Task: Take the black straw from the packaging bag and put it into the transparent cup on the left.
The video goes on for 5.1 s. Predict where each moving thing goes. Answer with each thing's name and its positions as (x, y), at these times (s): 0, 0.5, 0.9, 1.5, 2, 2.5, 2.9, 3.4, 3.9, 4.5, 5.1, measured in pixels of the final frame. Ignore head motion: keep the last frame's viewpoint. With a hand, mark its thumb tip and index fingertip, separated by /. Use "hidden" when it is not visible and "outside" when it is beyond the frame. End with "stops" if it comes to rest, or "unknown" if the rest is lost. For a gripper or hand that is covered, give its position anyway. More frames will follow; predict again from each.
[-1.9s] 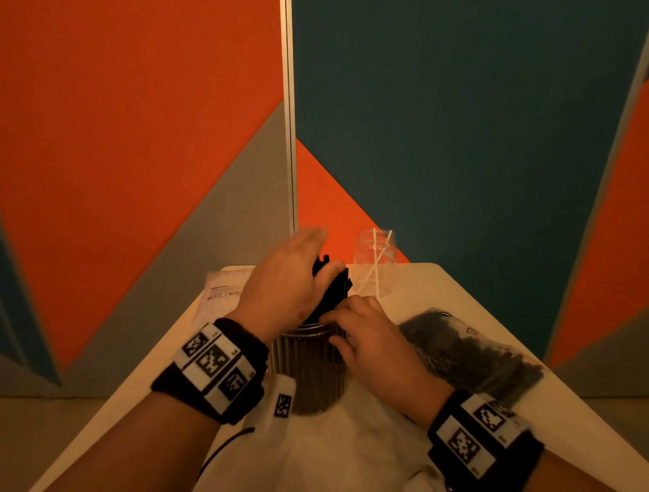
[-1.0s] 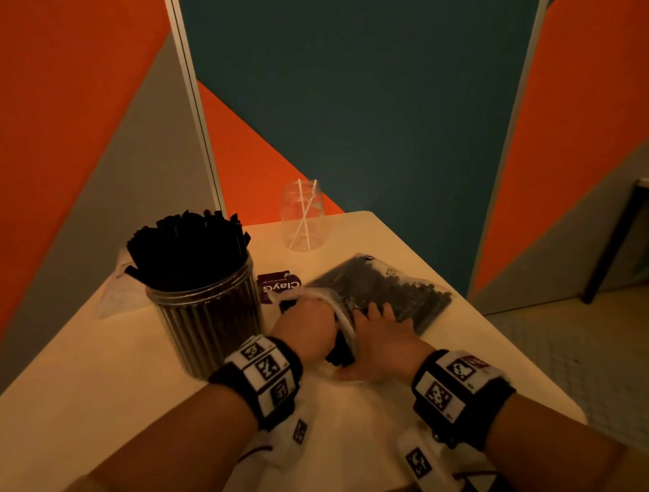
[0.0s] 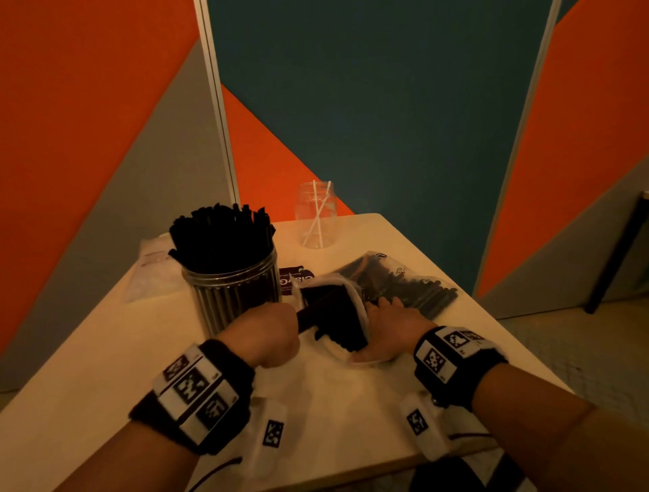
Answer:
bunch of black straws: (312, 315) (279, 329) (306, 309) (188, 257) (187, 188) (210, 215) hidden hidden hidden hidden hidden
left hand: (291, 334)/(290, 335) (255, 360)/(260, 352) (316, 349)/(318, 327) (213, 240)/(212, 233) (213, 175)/(212, 177) (240, 197)/(208, 165) (230, 182)/(221, 161) (253, 206)/(251, 183) (339, 325)/(336, 332) (345, 307)/(340, 319) (310, 343)/(307, 336)
right hand: (348, 360)/(368, 306) (346, 333)/(349, 281) (330, 183)/(336, 233) (251, 276)/(244, 268) (248, 284)/(240, 269) (251, 282)/(240, 270) (252, 283)/(240, 268) (288, 285)/(288, 247) (349, 373)/(369, 310) (352, 379)/(371, 317) (350, 372)/(368, 324)

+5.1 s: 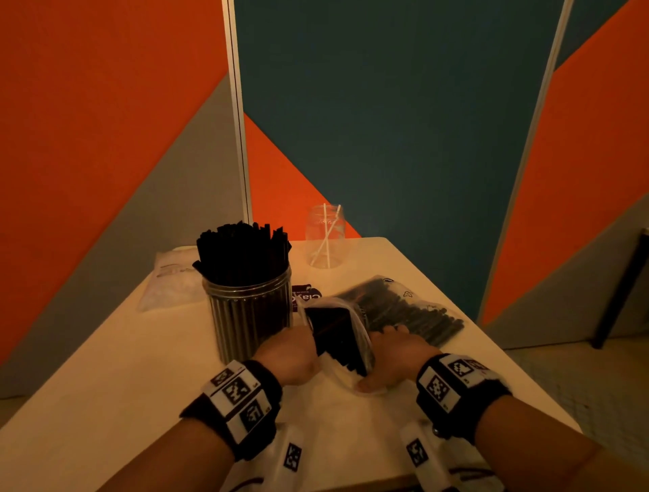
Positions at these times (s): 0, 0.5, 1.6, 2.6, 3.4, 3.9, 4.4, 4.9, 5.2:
bunch of black straws: (327, 333) (318, 334) (317, 298) (299, 291) (274, 307) (223, 257) (200, 177) (240, 226) (238, 228)
left hand: (317, 358)/(314, 351) (293, 353)/(292, 353) (288, 343)/(290, 334) (321, 312)/(312, 308) (303, 288)/(301, 273) (249, 238)/(243, 244) (230, 163)/(221, 171) (259, 230)/(249, 227) (264, 237)/(227, 206)
right hand: (355, 389)/(373, 343) (353, 385)/(373, 342) (408, 210)/(372, 233) (305, 186)/(302, 220) (255, 231)/(238, 218) (274, 283)/(265, 280) (258, 292)/(264, 257) (257, 283)/(261, 260) (257, 284)/(263, 274)

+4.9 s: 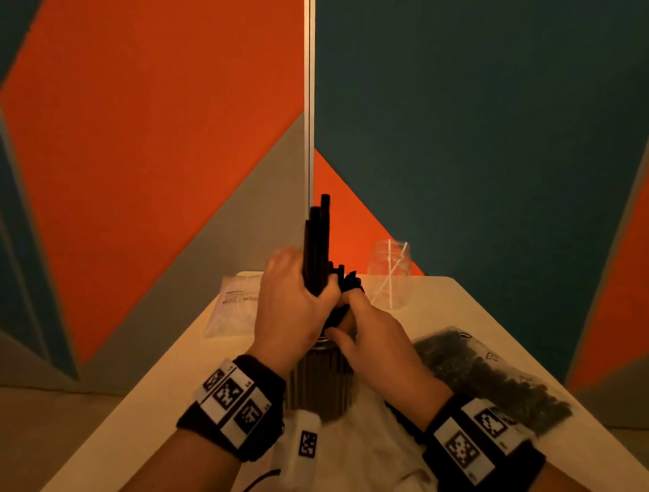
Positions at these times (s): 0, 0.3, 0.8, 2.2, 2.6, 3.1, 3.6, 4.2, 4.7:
bunch of black straws: hidden hidden hidden hidden hidden hidden hidden (363, 408) (399, 401)
left hand: (336, 277)/(325, 274) (339, 285)/(303, 248) (342, 271)/(334, 260) (421, 385)/(418, 391) (422, 385)/(409, 400) (433, 383)/(421, 400) (420, 391)/(411, 396) (344, 447)/(333, 437) (413, 440)/(418, 423)
right hand: (326, 332)/(333, 309) (327, 333)/(333, 323) (325, 335)/(332, 332) (431, 480)/(448, 397) (423, 483)/(447, 398) (428, 478)/(447, 397) (431, 476)/(446, 395) (420, 479)/(438, 412) (481, 258)/(435, 293)

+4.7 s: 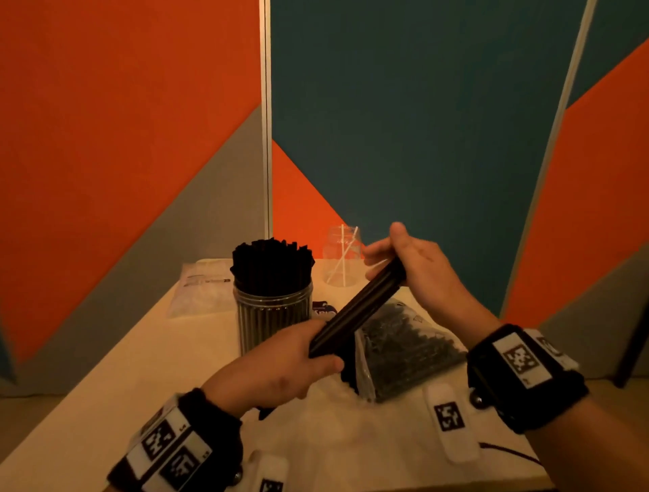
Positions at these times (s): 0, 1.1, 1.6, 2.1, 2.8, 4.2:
bunch of black straws: (337, 333) (265, 220) (272, 245) (279, 236) hidden hidden
left hand: (347, 361)/(350, 345) (293, 223)/(288, 224) (291, 256)/(283, 247) (304, 176)/(283, 141) (270, 254)/(241, 224) (270, 256)/(267, 231)
right hand: (395, 224)/(366, 253) (280, 312)/(287, 297) (278, 308)/(288, 296) (280, 307)/(289, 296) (288, 308)/(292, 293) (309, 314)/(299, 285)

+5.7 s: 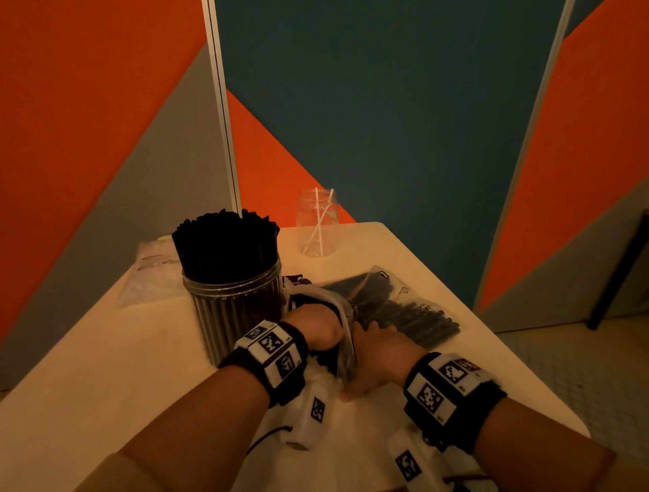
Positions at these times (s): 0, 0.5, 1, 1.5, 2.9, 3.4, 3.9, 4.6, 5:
bunch of black straws: hidden (285, 340) (279, 341) (238, 318) (206, 220) (203, 204) hidden hidden hidden
left hand: (333, 329)/(327, 347) (270, 366)/(262, 362) (270, 378)/(268, 372) (282, 298)/(277, 303) (238, 235)/(217, 223) (209, 126)/(167, 78) (253, 249)/(245, 220) (323, 346)/(320, 352) (342, 321)/(335, 328)
right hand: (342, 400)/(356, 324) (338, 399)/(353, 340) (365, 210)/(334, 227) (245, 187)/(248, 207) (241, 298)/(245, 283) (239, 297)/(244, 283) (243, 299)/(242, 277) (321, 390)/(358, 329) (329, 389)/(362, 326)

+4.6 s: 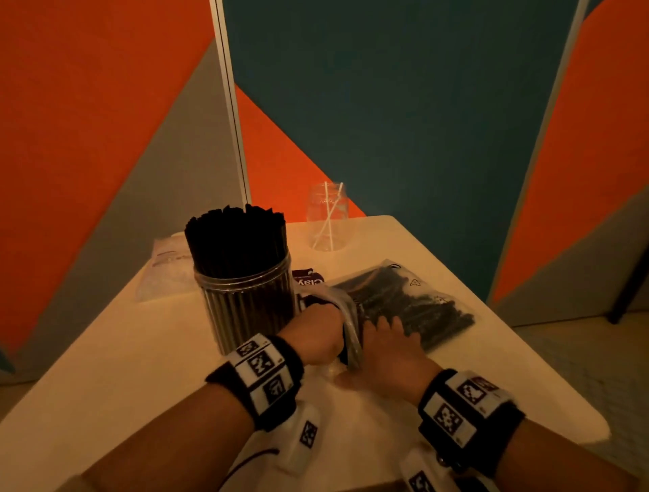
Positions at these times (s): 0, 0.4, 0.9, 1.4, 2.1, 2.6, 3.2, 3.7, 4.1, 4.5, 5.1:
bunch of black straws: hidden hidden hidden (322, 323) (273, 340) (306, 322) (277, 263) (218, 254) (189, 207) (217, 190) (234, 220)
left hand: (333, 338)/(331, 345) (352, 314)/(345, 321) (347, 312)/(338, 323) (297, 342)/(301, 338) (266, 378)/(272, 358) (338, 336)/(335, 331) (294, 233)/(293, 230) (243, 237)/(242, 224) (223, 205)/(220, 193) (250, 192)/(241, 184) (258, 238)/(246, 214)
right hand: (332, 381)/(368, 322) (340, 381)/(373, 319) (339, 383)/(370, 318) (335, 381)/(369, 328) (346, 311)/(364, 251) (312, 207)/(320, 246) (374, 261)/(325, 269) (323, 255)/(314, 255) (254, 296)/(252, 272) (248, 292)/(252, 272) (250, 292)/(253, 274)

